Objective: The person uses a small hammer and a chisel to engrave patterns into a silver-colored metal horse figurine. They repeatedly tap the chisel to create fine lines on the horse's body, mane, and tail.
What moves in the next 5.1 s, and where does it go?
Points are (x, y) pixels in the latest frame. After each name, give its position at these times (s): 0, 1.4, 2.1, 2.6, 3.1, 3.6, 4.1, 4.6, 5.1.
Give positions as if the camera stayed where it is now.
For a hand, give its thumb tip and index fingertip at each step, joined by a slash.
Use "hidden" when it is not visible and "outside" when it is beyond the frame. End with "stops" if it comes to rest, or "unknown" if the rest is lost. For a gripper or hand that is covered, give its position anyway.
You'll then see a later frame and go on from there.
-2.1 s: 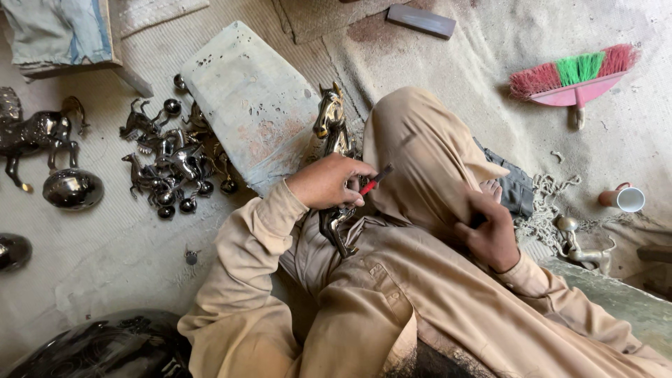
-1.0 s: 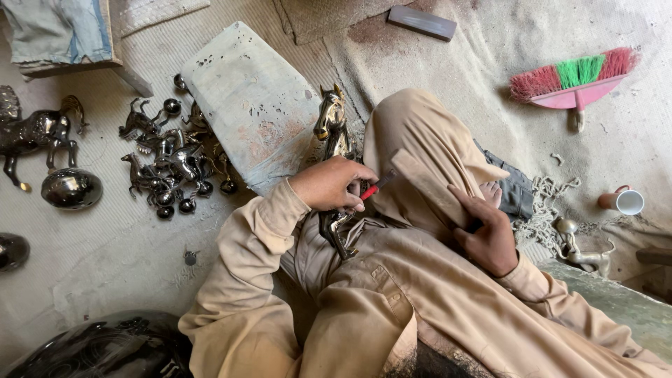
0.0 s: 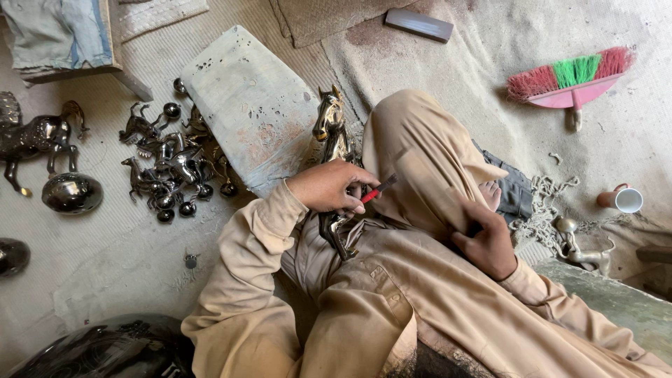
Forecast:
engraved metal horse figurine: (336, 160) (336, 158) (350, 168) (364, 159) (358, 169) (341, 188) stops
small chisel with red grip: (376, 191) (375, 194) (346, 52) (346, 52) (299, 81) (270, 165) (274, 206) stops
wooden stick mallet: (439, 197) (447, 194) (500, 125) (444, 88) (413, 148) (422, 154) (362, 95) (254, 165) (293, 139)
left hand: (361, 211)/(378, 185) (357, 214)/(374, 191) (337, 68)/(330, 61) (336, 70)/(327, 56) (301, 99)/(294, 90) (276, 166)/(270, 156) (291, 209)/(274, 196) (292, 208)/(274, 198) (294, 208)/(279, 196)
right hand: (454, 233)/(457, 193) (454, 236)/(456, 192) (486, 157)/(504, 130) (437, 137)/(436, 134) (421, 171)/(415, 165) (433, 178)/(416, 158) (391, 113)/(346, 89) (285, 147)/(227, 162) (297, 134)/(243, 155)

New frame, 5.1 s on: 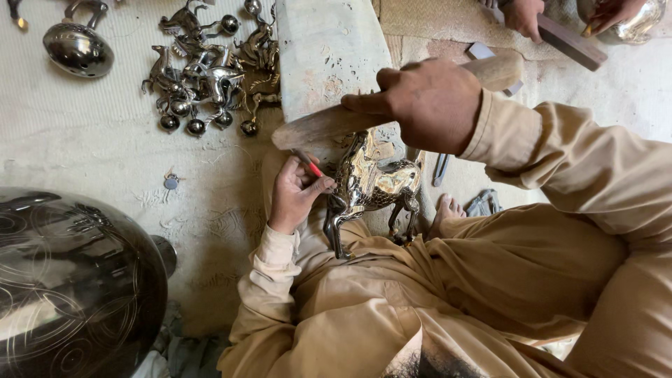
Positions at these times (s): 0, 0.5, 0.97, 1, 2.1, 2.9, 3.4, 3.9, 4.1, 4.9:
small chisel with red grip: (312, 167) (314, 166) (314, 163) (314, 164) (319, 166) (323, 169) (328, 171) (311, 147) (327, 143) (328, 134)
wooden stick mallet: (397, 103) (397, 106) (415, 103) (408, 104) (432, 111) (417, 117) (433, 125) (398, 114) (400, 119) (440, 95)
left hand: (328, 178)/(317, 161) (329, 178)/(320, 161) (331, 178)/(322, 160) (331, 178)/(321, 161) (335, 181)/(326, 164) (340, 184)/(331, 167) (342, 187)/(337, 169) (332, 163)/(323, 142) (341, 155)/(332, 131) (340, 149)/(330, 122)
right hand: (401, 101)/(340, 94) (409, 116)/(354, 89) (411, 117)/(362, 94) (413, 115)/(361, 95) (425, 117)/(377, 96) (438, 122)/(393, 103) (436, 133)/(392, 105) (418, 137)/(400, 106) (422, 139)/(404, 107) (445, 97)/(400, 69)

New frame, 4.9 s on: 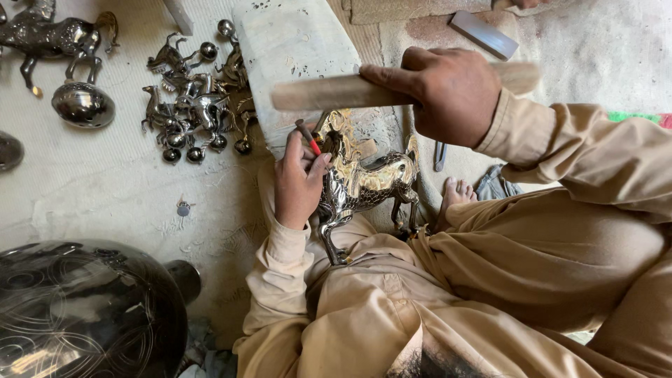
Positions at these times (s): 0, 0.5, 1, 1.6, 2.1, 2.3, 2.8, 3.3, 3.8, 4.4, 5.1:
small chisel with red grip: (313, 144) (315, 149) (310, 151) (309, 152) (308, 154) (309, 156) (309, 162) (306, 168) (305, 174) (304, 182) (303, 183)
wooden stick mallet: (404, 87) (413, 88) (417, 88) (396, 87) (401, 89) (390, 94) (396, 97) (380, 107) (389, 106) (394, 113) (376, 119)
left hand: (327, 156)/(312, 133) (330, 159)/(318, 134) (326, 160)/(312, 136) (325, 162)/(311, 142) (323, 165)/(312, 142) (325, 165)/(314, 148) (325, 170)/(316, 152) (322, 174)/(311, 164) (321, 178)/(311, 164) (322, 183)/(309, 169) (320, 185)/(311, 175)
right hand: (413, 88)/(358, 71) (416, 89)/(360, 72) (419, 86)/(361, 69) (414, 91)/(357, 73) (416, 91)/(358, 76) (412, 96)/(357, 75) (411, 101)/(356, 85) (401, 113)/(347, 92) (396, 114)/(341, 102) (395, 120)/(336, 108) (383, 124)/(330, 112)

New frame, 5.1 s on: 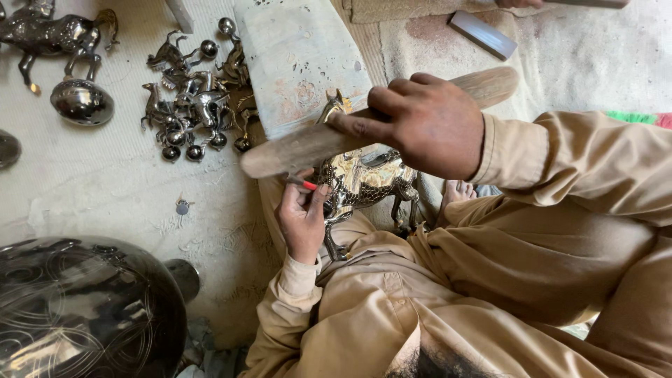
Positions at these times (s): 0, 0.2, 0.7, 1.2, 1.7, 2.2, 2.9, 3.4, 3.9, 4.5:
small chisel with red grip: (307, 185) (305, 186) (303, 186) (306, 188) (307, 187) (309, 186) (317, 182) (322, 184) stops
wooden stick mallet: (380, 122) (383, 120) (391, 113) (399, 118) (396, 118) (392, 116) (413, 116) (408, 128) (411, 134) (402, 143)
left hand: (324, 187)/(315, 177) (323, 186)/(313, 177) (322, 188)/(311, 177) (324, 190)/(314, 180) (325, 190)/(315, 182) (327, 192)/(318, 176) (332, 196)/(326, 175) (334, 201)/(330, 176) (336, 202)/(332, 185) (335, 203)/(328, 188)
right hand: (387, 127)/(334, 115) (389, 122)/(333, 113) (385, 122)/(333, 112) (389, 126)/(335, 114) (401, 123)/(340, 110) (412, 121)/(351, 112) (413, 126)/(363, 106) (413, 134)/(375, 112) (415, 142)/(376, 116) (413, 151)/(388, 133)

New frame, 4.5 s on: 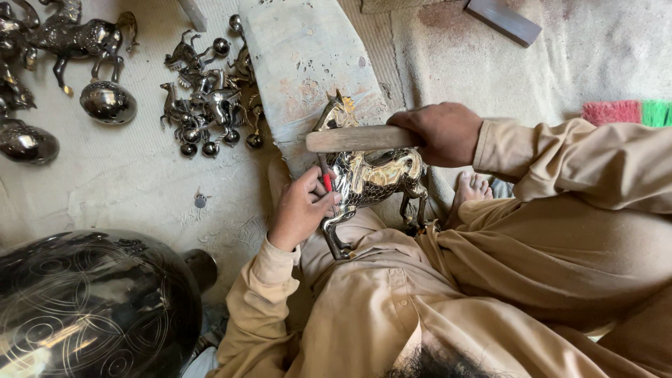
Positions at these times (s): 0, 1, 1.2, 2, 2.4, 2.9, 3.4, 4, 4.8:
small chisel with red grip: (327, 178) (329, 182) (326, 182) (324, 190) (323, 192) (314, 195) (308, 197) (304, 203) (308, 214)
wooden stick mallet: (404, 134) (392, 138) (391, 138) (386, 132) (384, 131) (384, 135) (375, 132) (373, 139) (384, 139)
left hand: (337, 196)/(331, 181) (336, 197)/(329, 184) (335, 196)/(326, 185) (332, 199)/(322, 190) (331, 200)/(323, 187) (324, 203)/(319, 188) (320, 202)/(312, 190) (313, 208)/(308, 198) (317, 214)/(309, 211)
right hand: (416, 143)/(390, 125) (414, 147)/(395, 132) (416, 147)/(395, 131) (408, 146)/(391, 128) (404, 143)/(388, 127) (395, 140)/(377, 123) (392, 136)/(373, 121) (388, 141)/(367, 125) (386, 144)/(365, 136)

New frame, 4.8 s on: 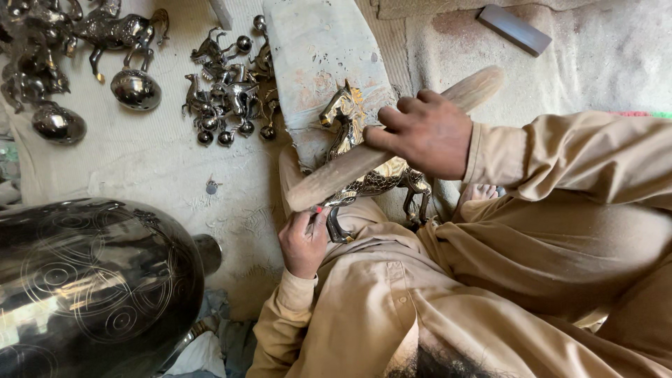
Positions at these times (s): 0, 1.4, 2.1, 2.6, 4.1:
engraved metal horse figurine: (378, 174) (378, 174) (378, 174) (378, 174) (436, 150)
small chisel with red grip: (317, 209) hidden (315, 218) (292, 215) (395, 135)
wooden stick mallet: (394, 139) (391, 145) (393, 142) (381, 136) (445, 68)
left hand: (325, 210)/(318, 207) (325, 216)/(317, 207) (325, 217)/(316, 210) (309, 213)/(307, 207) (411, 145)/(406, 131)
right hand: (396, 144)/(376, 134) (392, 153)/(376, 139) (393, 156)/(372, 141) (394, 141)/(372, 120) (447, 105)/(430, 74)

